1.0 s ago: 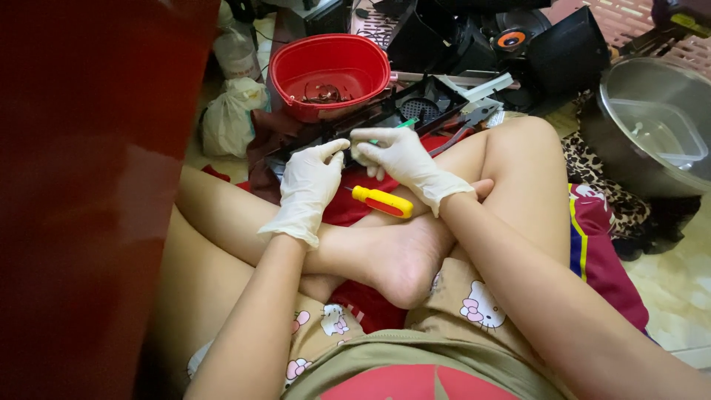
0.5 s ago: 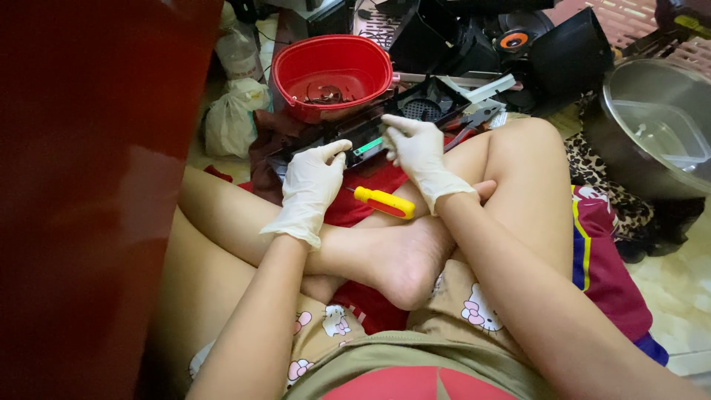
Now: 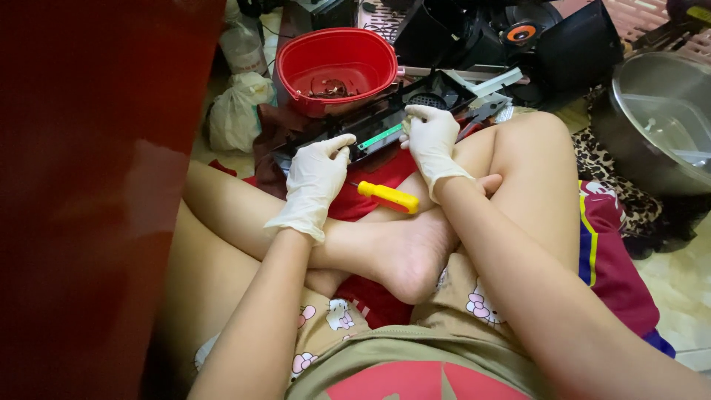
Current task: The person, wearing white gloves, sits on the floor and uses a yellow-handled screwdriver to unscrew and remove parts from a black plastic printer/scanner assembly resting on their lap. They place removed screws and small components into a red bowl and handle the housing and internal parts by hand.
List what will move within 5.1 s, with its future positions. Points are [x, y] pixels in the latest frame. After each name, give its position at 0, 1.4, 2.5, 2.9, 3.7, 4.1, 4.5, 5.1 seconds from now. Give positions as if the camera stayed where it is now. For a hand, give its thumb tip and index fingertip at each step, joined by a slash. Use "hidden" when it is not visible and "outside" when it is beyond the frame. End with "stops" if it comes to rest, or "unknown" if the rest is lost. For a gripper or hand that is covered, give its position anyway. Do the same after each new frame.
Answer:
right hand: [405, 121]/[399, 107] [410, 118]/[415, 110] [409, 118]/[415, 110] [409, 119]/[413, 111] stops

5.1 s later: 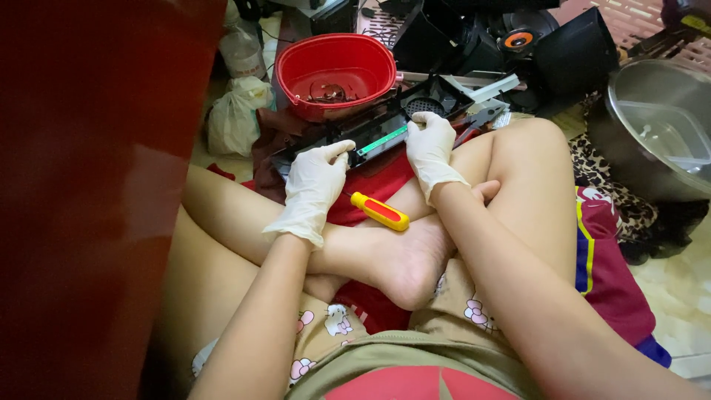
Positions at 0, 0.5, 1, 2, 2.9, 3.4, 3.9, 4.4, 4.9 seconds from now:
right hand: [409, 125]/[412, 118] [409, 126]/[412, 118] [407, 126]/[410, 118] [405, 127]/[407, 120] [409, 124]/[412, 118] [408, 126]/[411, 120] [407, 127]/[410, 120] [406, 127]/[408, 120] [388, 140]/[384, 131]

